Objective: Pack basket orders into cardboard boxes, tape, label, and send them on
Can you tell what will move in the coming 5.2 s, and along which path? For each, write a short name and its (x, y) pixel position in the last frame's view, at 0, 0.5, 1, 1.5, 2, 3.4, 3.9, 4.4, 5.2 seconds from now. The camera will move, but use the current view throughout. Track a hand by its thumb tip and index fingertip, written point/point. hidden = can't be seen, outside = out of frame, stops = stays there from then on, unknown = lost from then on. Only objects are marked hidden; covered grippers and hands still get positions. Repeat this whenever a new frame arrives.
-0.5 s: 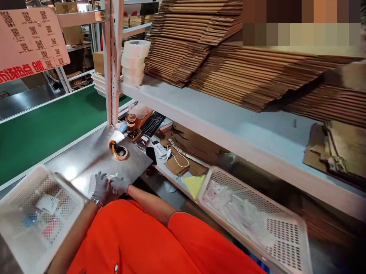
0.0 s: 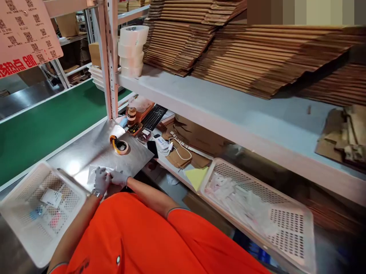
flat pink-white plastic packet: (103, 177) (105, 175) (105, 175) (106, 173) (106, 174) (92, 174) (88, 176) stops
white printed order label: (51, 198) (51, 198) (51, 198) (51, 198) (51, 198) hidden hidden (68, 187) (97, 174)
left hand: (107, 174)/(109, 177) (112, 181)/(108, 172) (111, 179)/(106, 170) (110, 178)/(104, 170) (111, 180)/(105, 170) (56, 202)/(59, 195) unknown
right hand: (109, 182)/(109, 181) (118, 181)/(117, 181) (124, 164)/(124, 170) unknown

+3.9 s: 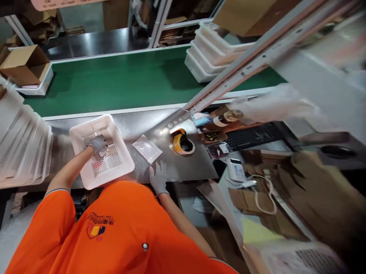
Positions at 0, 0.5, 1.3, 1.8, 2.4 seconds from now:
white printed order label: hidden (129, 149) (164, 157) stops
right hand: (151, 168)/(155, 163) (140, 157)/(137, 155) (180, 172)/(174, 171) (182, 172)/(174, 171) (181, 169)/(173, 169)

